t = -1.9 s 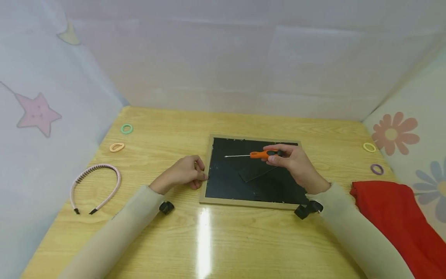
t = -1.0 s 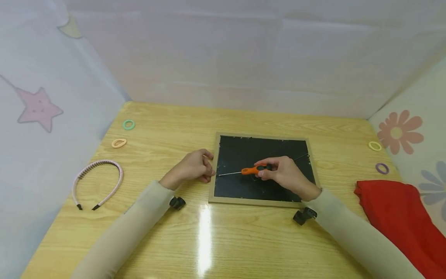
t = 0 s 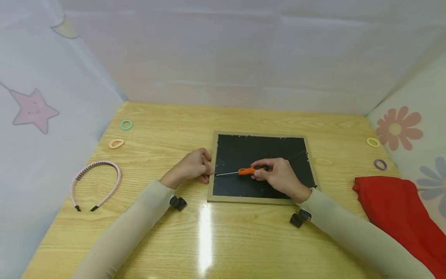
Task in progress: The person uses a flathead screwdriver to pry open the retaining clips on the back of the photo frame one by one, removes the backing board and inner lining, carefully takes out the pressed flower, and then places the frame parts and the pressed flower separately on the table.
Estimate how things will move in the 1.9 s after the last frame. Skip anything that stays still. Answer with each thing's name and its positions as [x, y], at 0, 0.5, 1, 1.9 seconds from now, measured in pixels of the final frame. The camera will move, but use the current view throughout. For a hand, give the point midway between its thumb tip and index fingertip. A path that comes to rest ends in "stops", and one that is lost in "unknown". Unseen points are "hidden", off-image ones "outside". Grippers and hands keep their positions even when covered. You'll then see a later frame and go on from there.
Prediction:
orange-handled screwdriver: [243, 171] [242, 170] [224, 161] [224, 150]
right hand: [247, 170] [244, 167] [218, 155] [213, 144]

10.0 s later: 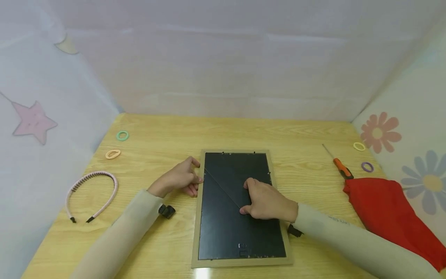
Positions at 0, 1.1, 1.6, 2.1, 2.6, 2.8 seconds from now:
black backing board with stand: [240, 203] [240, 202] [250, 200] [267, 192] [292, 147] [296, 144]
right hand: [237, 200] [238, 196] [244, 192] [263, 179] [294, 143] [297, 140]

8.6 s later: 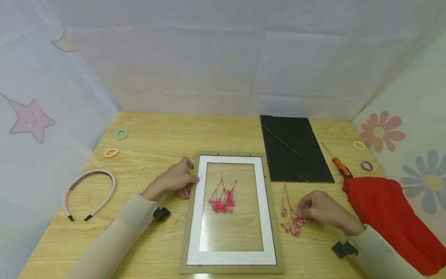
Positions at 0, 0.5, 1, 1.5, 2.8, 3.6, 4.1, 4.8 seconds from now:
small bright pink flower sprig: [231, 196] [231, 196] [231, 196] [231, 196] [230, 180] [280, 160] [307, 178] [308, 198]
right hand: [293, 215] [294, 213] [281, 181] [240, 175] [234, 179] [283, 168] [310, 188] [311, 208]

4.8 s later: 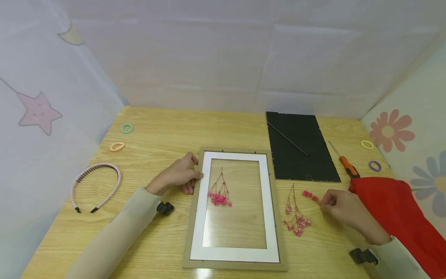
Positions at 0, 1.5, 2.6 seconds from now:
right hand: [316, 207] [276, 164] [219, 192]

